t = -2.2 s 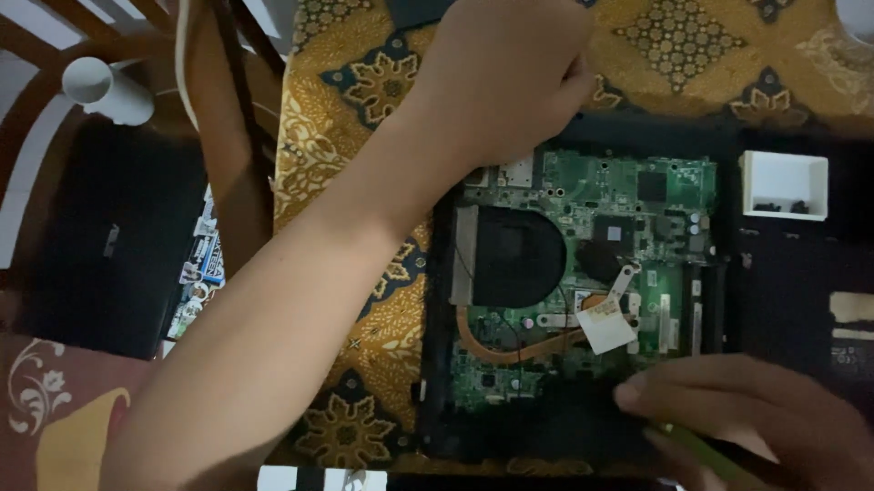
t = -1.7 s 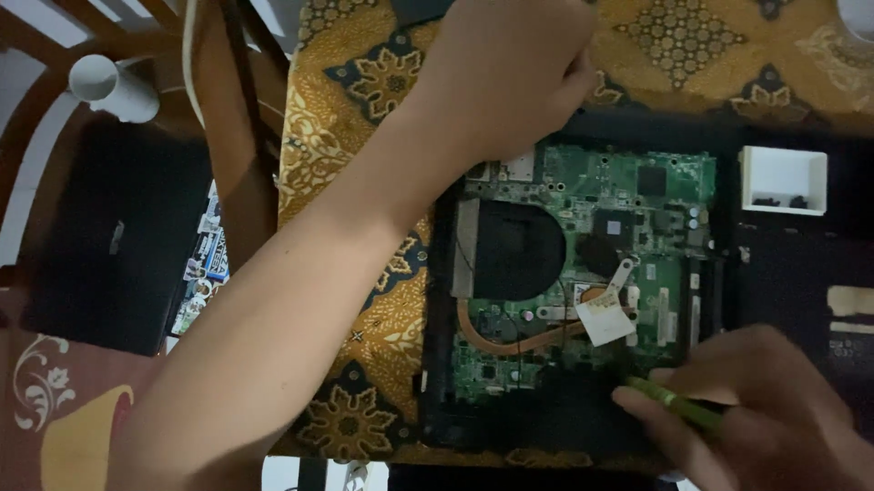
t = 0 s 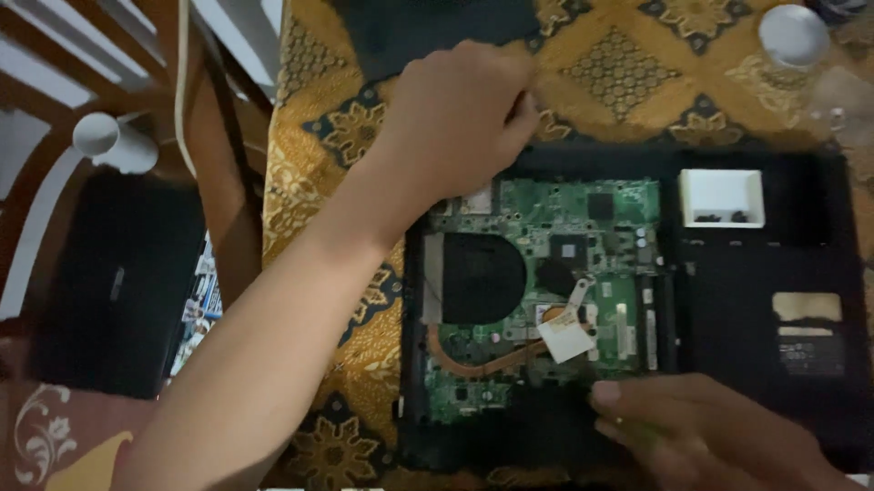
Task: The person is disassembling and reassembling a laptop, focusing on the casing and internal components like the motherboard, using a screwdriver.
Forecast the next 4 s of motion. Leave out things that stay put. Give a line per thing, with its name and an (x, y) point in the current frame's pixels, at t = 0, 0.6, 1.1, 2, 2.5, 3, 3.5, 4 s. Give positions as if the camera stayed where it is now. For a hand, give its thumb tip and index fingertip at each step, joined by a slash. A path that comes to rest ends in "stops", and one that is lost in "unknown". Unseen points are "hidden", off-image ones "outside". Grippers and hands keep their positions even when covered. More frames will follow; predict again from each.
green precision screwdriver: (639, 435) outside (858, 149) outside (746, 57) (524, 64) (475, 111) (477, 127)
left hand: (530, 92)/(499, 124) (535, 91)/(513, 127) (524, 97)/(532, 98) (528, 95)/(511, 125) (452, 11)/(449, 48) (452, 33)/(445, 65) stops
right hand: (650, 472)/(591, 389) (853, 170)/outside (825, 187)/outside (823, 178)/(815, 164) (708, 106)/outside (526, 114)/outside (473, 156)/(478, 12) (479, 168)/(482, 24)

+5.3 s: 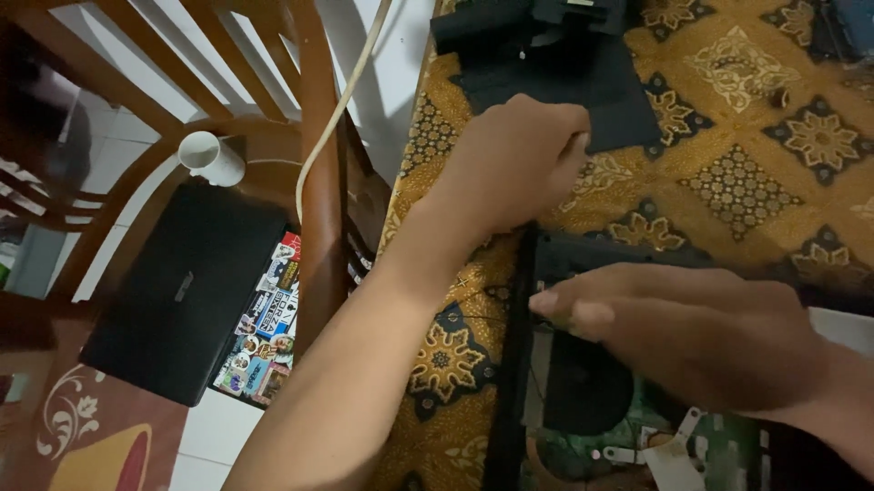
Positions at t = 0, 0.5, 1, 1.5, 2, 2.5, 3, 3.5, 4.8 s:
green precision screwdriver: (560, 318) (567, 308) (573, 299) (594, 283) (576, 293) (574, 341) (560, 306) hidden (570, 312)
left hand: (581, 136)/(566, 164) (581, 135)/(566, 162) (581, 137)/(572, 159) (583, 137)/(577, 156) (583, 136)/(579, 152) (582, 136)/(569, 162) (580, 138)/(576, 154) (628, 198)/(589, 221) (563, 230)/(554, 243)
right hand: (629, 363)/(594, 303) (617, 358)/(587, 296) (593, 324)/(550, 271) (591, 320)/(603, 224) (595, 327)/(587, 233) (610, 428)/(564, 336) (588, 335)/(546, 247) (596, 388)/(562, 292) (568, 333)/(546, 276)

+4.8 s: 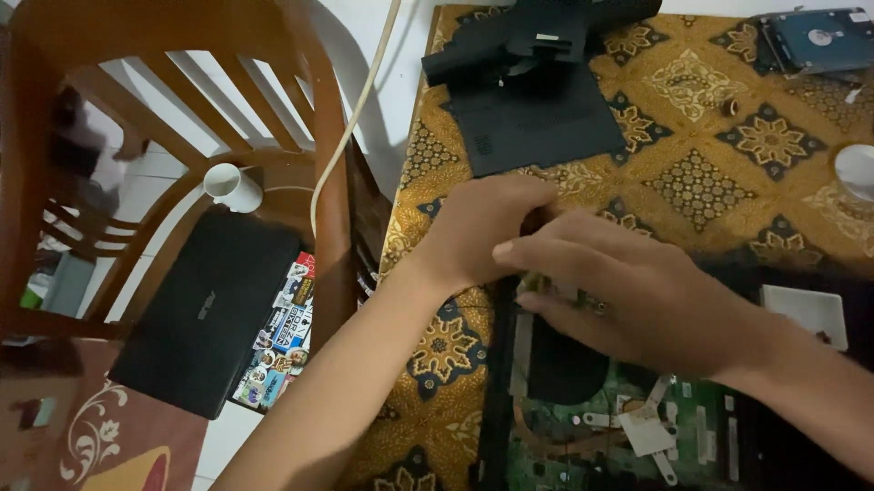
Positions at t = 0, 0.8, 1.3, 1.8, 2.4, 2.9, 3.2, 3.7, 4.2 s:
green precision screwdriver: (535, 284) (538, 281) hidden hidden hidden outside outside outside outside
left hand: (539, 226)/(531, 238) (555, 209)/(523, 232) (554, 209)/(523, 232) (554, 210)/(524, 233) (550, 212)/(515, 233) (556, 209)/(529, 236) (565, 209)/(550, 234) (541, 219)/(526, 238) (552, 214)/(528, 237)
right hand: (538, 305)/(511, 252) (544, 319)/(521, 247) (563, 322)/(532, 260) (540, 329)/(516, 262) (537, 292)/(533, 241) outside outside (864, 357)/outside (871, 375)/(854, 354)

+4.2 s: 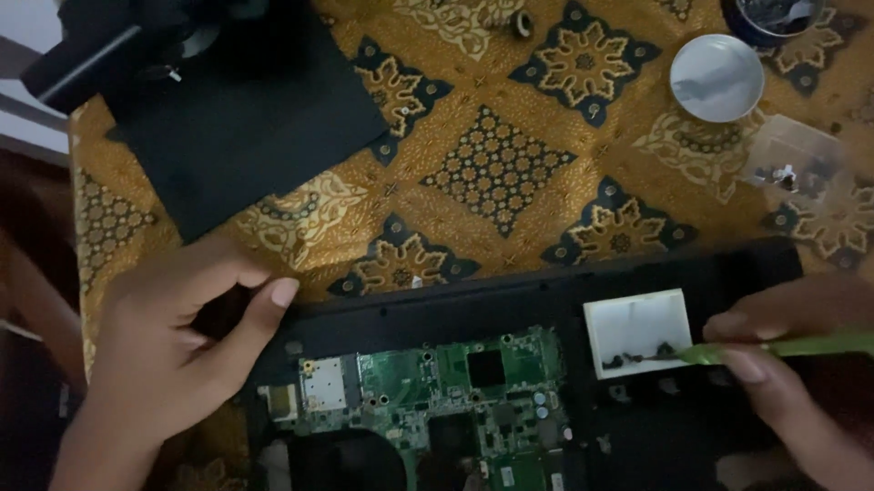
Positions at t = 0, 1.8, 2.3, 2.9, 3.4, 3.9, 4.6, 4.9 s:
green precision screwdriver: (778, 349) outside outside outside outside outside outside outside
left hand: (292, 278)/(277, 315) outside outside outside outside outside outside outside
right hand: (732, 346)/(717, 313) outside outside outside outside outside outside outside

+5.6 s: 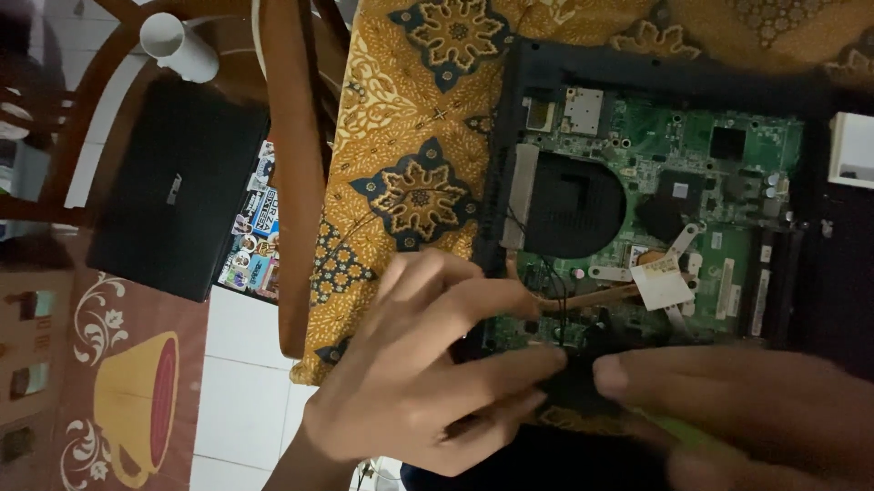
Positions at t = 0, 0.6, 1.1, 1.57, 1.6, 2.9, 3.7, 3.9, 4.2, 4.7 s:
green precision screwdriver: (676, 428) (609, 387) (617, 386) (623, 385) (620, 384) (629, 405) hidden hidden hidden (638, 408)
left hand: (543, 377)/(559, 364) (538, 356)/(542, 352) (539, 342)/(538, 332) (540, 354)/(551, 344) (537, 351)/(551, 339) (544, 354)/(541, 355) (534, 346)/(549, 353) (528, 343)/(548, 354) (517, 342)/(557, 320) (582, 303)/(552, 324)
right hand: (675, 456)/(609, 356) outside/(605, 389) outside/(636, 382) (624, 469)/(643, 358) (604, 452)/(641, 345) outside/(633, 410) outside/(626, 390) outside/(615, 387) outside/(624, 393) outside/(655, 408)

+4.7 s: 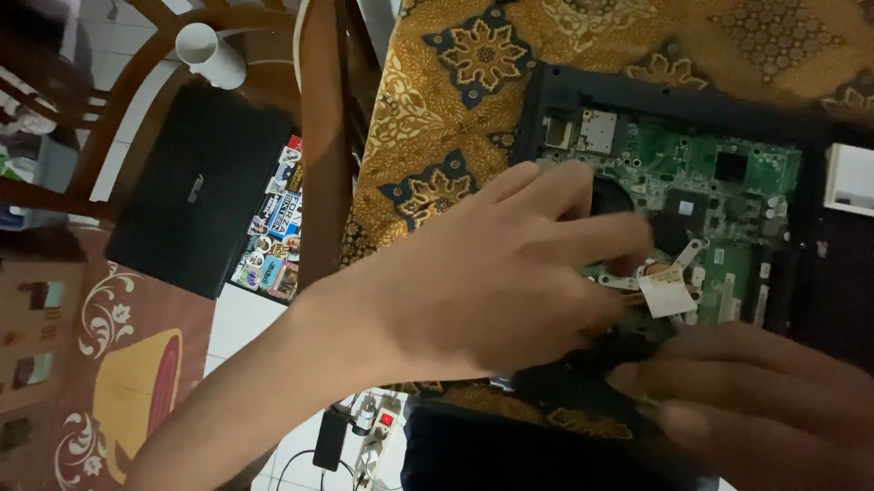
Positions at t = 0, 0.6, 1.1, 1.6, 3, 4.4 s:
green precision screwdriver: (649, 405) (609, 381) (621, 392) hidden (665, 322) (646, 306)
thin black antenna wires: hidden hidden hidden (644, 275) (674, 180) (674, 180)
left hand: (601, 302)/(573, 320) (606, 308)/(586, 332) (721, 310)/(715, 322) (702, 151)/(706, 157) (611, 374)/(605, 359) (648, 397)/(621, 354)
right hand: outside/(667, 400) (597, 467)/(579, 394) outside/(635, 400) (661, 407)/(614, 389) (643, 371)/(660, 362) (633, 318)/(658, 328)

